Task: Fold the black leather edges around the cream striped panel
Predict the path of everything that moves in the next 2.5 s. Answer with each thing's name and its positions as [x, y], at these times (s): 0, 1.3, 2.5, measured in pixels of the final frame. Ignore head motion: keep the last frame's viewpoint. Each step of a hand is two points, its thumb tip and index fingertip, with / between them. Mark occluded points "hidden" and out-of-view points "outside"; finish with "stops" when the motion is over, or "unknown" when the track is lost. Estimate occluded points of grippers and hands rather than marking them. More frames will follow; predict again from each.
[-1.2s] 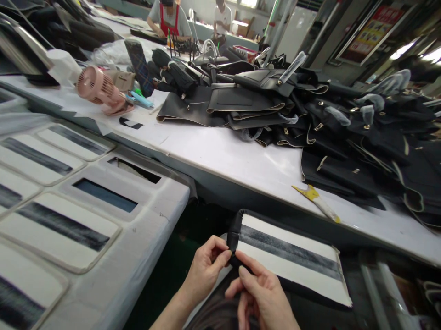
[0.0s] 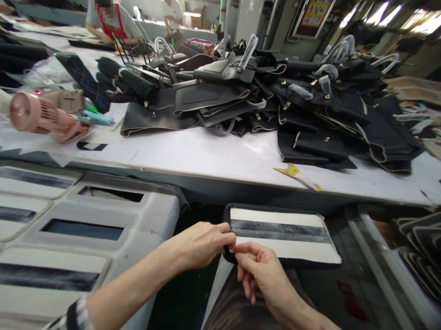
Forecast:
left hand: [222, 247]/[229, 251] [220, 249]/[223, 249] [231, 246]/[224, 247]

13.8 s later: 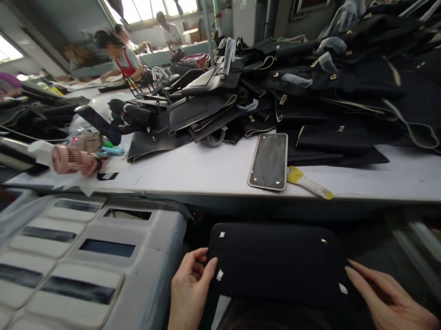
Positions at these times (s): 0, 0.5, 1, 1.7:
large black leather panel with metal studs: [276, 263] [270, 263] [266, 263] [265, 266]
left hand: [213, 258]/[205, 252] [213, 284]/[217, 264] [213, 289]/[220, 271] [211, 294]/[218, 293]

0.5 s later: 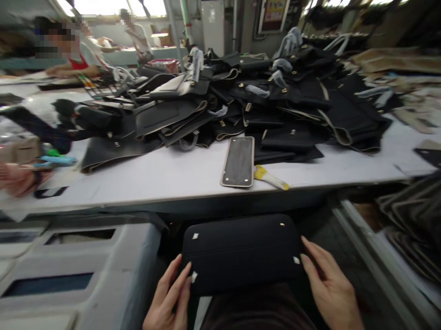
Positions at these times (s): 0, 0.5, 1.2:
left hand: [188, 286]/[192, 265] [190, 291]/[195, 271] [187, 297]/[194, 293]
right hand: [308, 259]/[304, 242] [307, 265]/[300, 242] [274, 245]/[271, 222]

